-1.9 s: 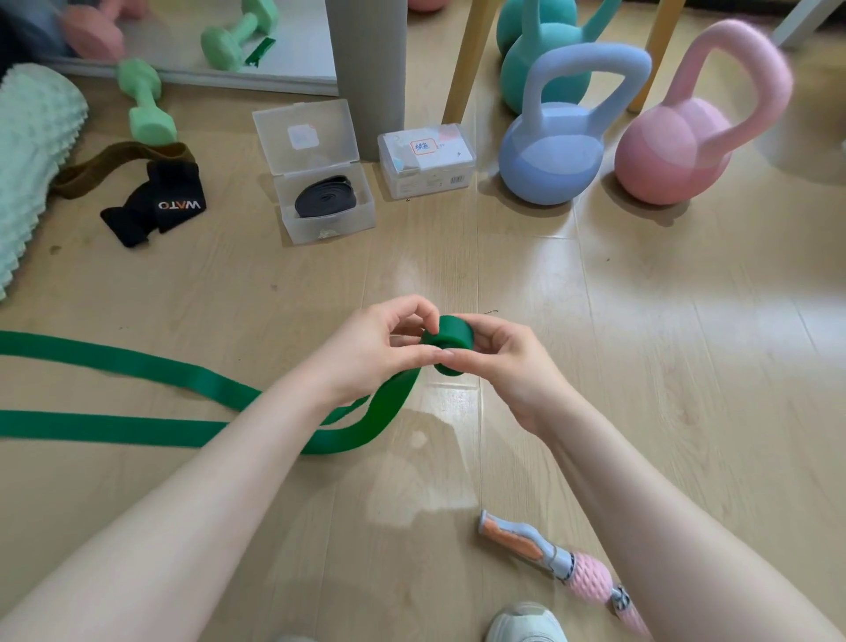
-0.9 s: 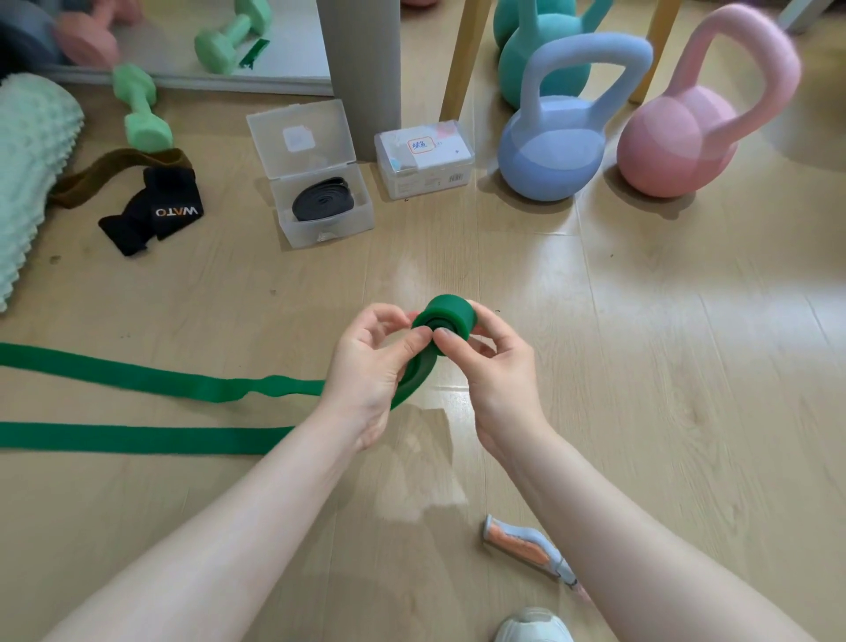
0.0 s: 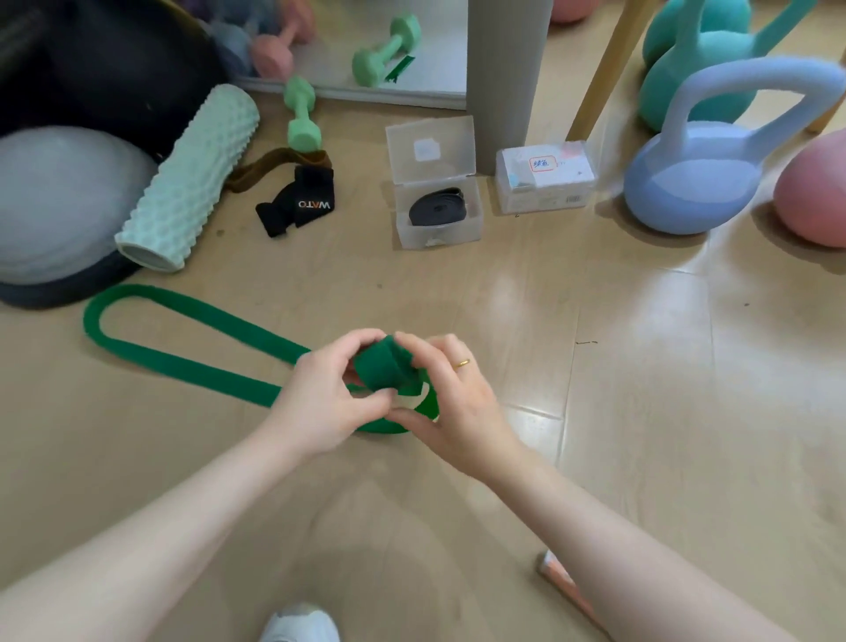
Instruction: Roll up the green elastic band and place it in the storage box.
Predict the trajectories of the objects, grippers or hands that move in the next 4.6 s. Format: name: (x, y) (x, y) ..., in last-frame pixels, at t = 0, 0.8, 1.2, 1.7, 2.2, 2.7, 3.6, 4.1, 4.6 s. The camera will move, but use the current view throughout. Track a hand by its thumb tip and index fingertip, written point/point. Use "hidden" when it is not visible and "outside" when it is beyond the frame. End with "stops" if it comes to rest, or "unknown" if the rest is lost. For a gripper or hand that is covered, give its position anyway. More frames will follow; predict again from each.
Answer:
green elastic band: (385, 364) (366, 373) (389, 377) (388, 364) (402, 360) (407, 378) outside hidden hidden
left hand: (403, 393)/(402, 350) (374, 385)/(357, 346) (391, 391)/(377, 366) (378, 361)/(367, 350) (394, 366)/(377, 360) (418, 383)/(415, 344) unknown
right hand: (393, 399)/(400, 329) (367, 375)/(381, 354) (386, 386)/(389, 365) (409, 378)/(414, 362) (410, 362)/(415, 344) (417, 381)/(414, 360) outside unknown

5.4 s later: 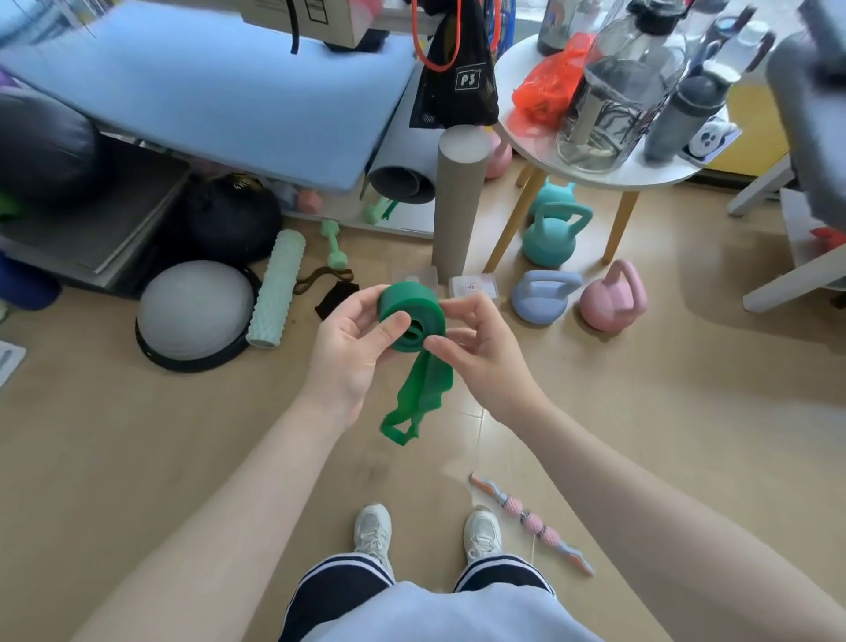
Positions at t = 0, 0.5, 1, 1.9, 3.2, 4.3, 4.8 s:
green elastic band: (411, 319) (440, 326) (458, 302) (474, 349) (458, 335) (460, 272) (474, 330)
left hand: (406, 313)/(404, 291) (434, 320)/(434, 295) (451, 303)/(446, 284) (483, 352)/(473, 325) (456, 334)/(455, 281) (440, 281)/(445, 252) (473, 311)/(479, 284)
right hand: (423, 339)/(438, 318) (469, 348)/(483, 326) (467, 321)/(486, 310) (486, 350)/(480, 320) (468, 323)/(453, 292) (487, 284)/(490, 236) (491, 318)/(507, 295)

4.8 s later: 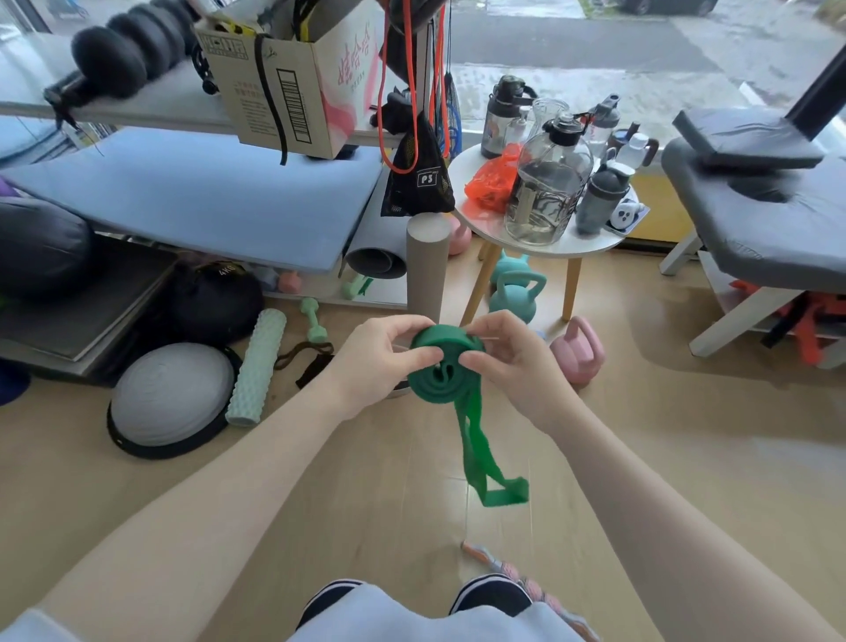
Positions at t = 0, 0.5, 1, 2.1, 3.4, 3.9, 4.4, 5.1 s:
green elastic band: (444, 364) (445, 337) (436, 350) (416, 381) (401, 376) (381, 360) (387, 351) (403, 344)
left hand: (442, 348)/(445, 328) (431, 322)/(436, 300) (417, 350)/(414, 326) (418, 373)/(410, 354) (405, 372)/(403, 350) (379, 355)/(369, 333) (382, 337)/(372, 321) (383, 342)/(374, 339)
right hand: (457, 353)/(467, 334) (471, 347)/(480, 336) (455, 345)/(446, 319) (447, 401)/(443, 364) (428, 400)/(439, 375) (405, 389)/(416, 344) (426, 371)/(428, 356) (416, 341)/(419, 317)

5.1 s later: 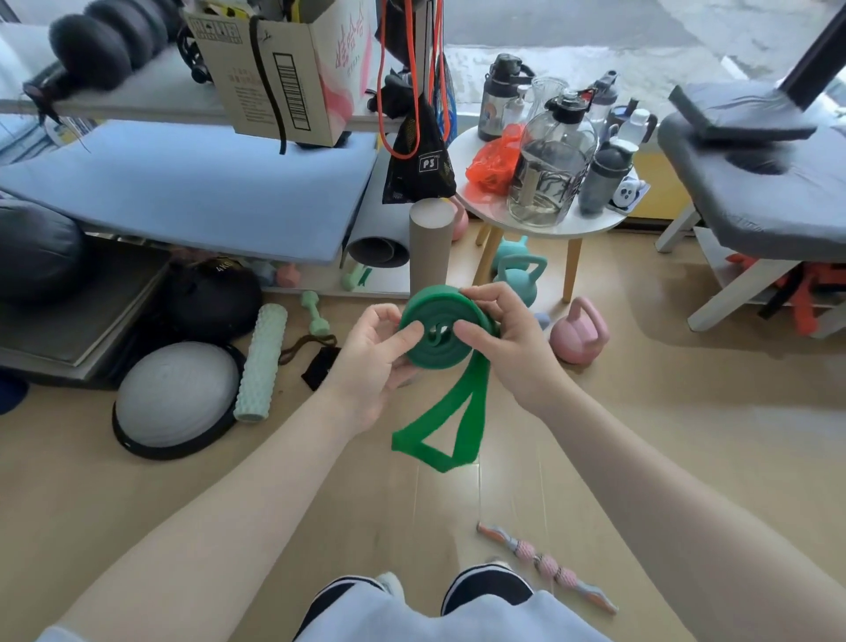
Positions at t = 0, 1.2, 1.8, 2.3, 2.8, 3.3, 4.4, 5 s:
green elastic band: (440, 328) (392, 362) (391, 345) (405, 351) (417, 400) (412, 377) (415, 406) (411, 374)
left hand: (419, 327)/(410, 324) (388, 348)/(380, 335) (372, 324)/(360, 316) (381, 357)/(373, 348) (425, 396)/(434, 376) (406, 372)/(411, 347) (420, 405)/(433, 378) (397, 358)/(412, 335)
right hand: (453, 324)/(456, 299) (448, 360)/(438, 345) (418, 373)/(427, 324) (420, 357)/(418, 307) (430, 399)/(437, 356) (437, 398)/(437, 363) (418, 422)/(437, 379) (447, 384)/(450, 363)

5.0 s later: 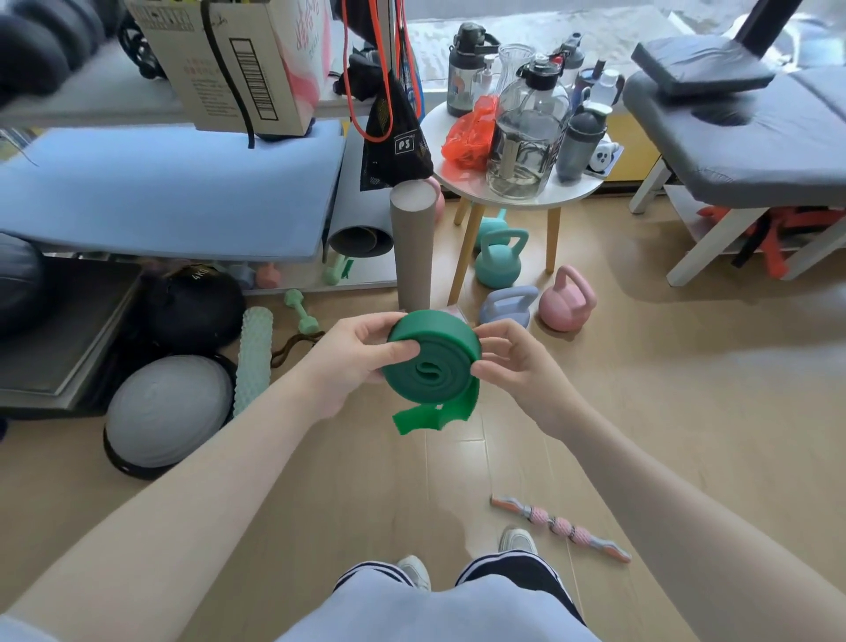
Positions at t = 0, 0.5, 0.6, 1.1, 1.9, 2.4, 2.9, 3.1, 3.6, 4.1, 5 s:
green elastic band: (431, 359) (417, 349) (416, 347) (433, 342) (489, 410) (489, 378) (441, 345) (443, 358) (456, 347) (492, 346) (497, 336)
left hand: (416, 344)/(427, 319) (396, 330)/(404, 314) (396, 327)/(405, 312) (410, 339)/(414, 330) (493, 404)/(490, 380) (488, 366)/(490, 344) (419, 335)/(418, 328) (423, 346)/(418, 338) (449, 331)/(452, 313) (493, 342)/(497, 313) (474, 324)/(477, 297)
right hand: (467, 365)/(468, 343) (454, 368)/(465, 345) (452, 370)/(464, 351) (462, 340)/(461, 324) (498, 405)/(507, 377) (545, 411)/(527, 388) (565, 373)/(576, 364) (587, 319)/(601, 326) (576, 380)/(572, 362) (515, 356)/(499, 314) (529, 340)/(529, 310)

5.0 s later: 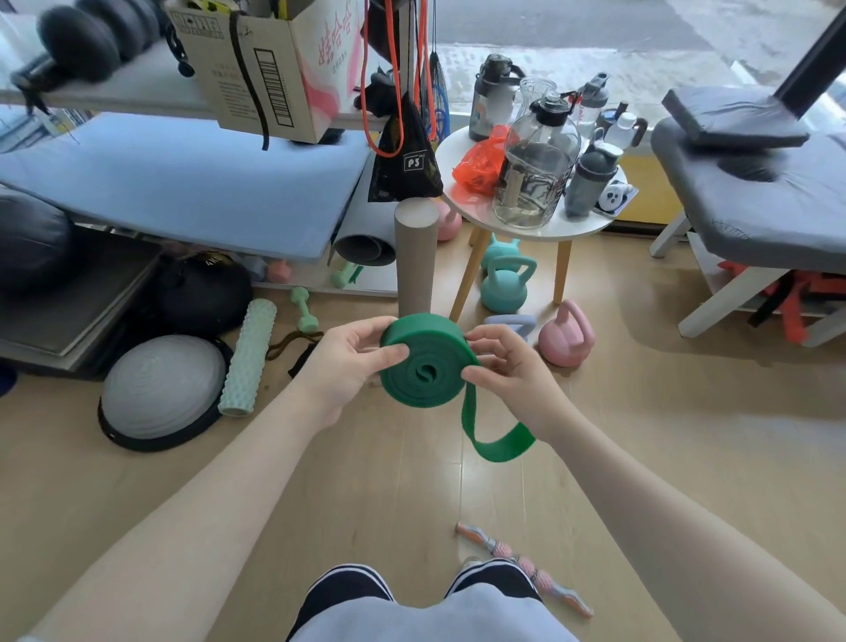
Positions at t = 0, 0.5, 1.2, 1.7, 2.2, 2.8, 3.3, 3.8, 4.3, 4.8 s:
green elastic band: (427, 361) (432, 341) (438, 399) (422, 373) (433, 391) (430, 359) (418, 369) (350, 389) (372, 368) (451, 324)
left hand: (405, 346)/(411, 321) (403, 330)/(414, 319) (438, 386)/(443, 363) (406, 357)/(409, 331) (429, 396)/(440, 358) (408, 346)/(406, 321) (393, 363)/(394, 355) (329, 391)/(331, 388) (355, 371)/(355, 375) (419, 307)/(414, 308)
right hand: (461, 370)/(463, 341) (452, 339)/(457, 318) (439, 390)/(449, 363) (456, 365)/(461, 349) (443, 390)/(442, 344) (477, 359)/(478, 343) (452, 363)/(456, 351) (374, 397)/(386, 380) (387, 372)/(406, 361) (463, 325)/(470, 314)

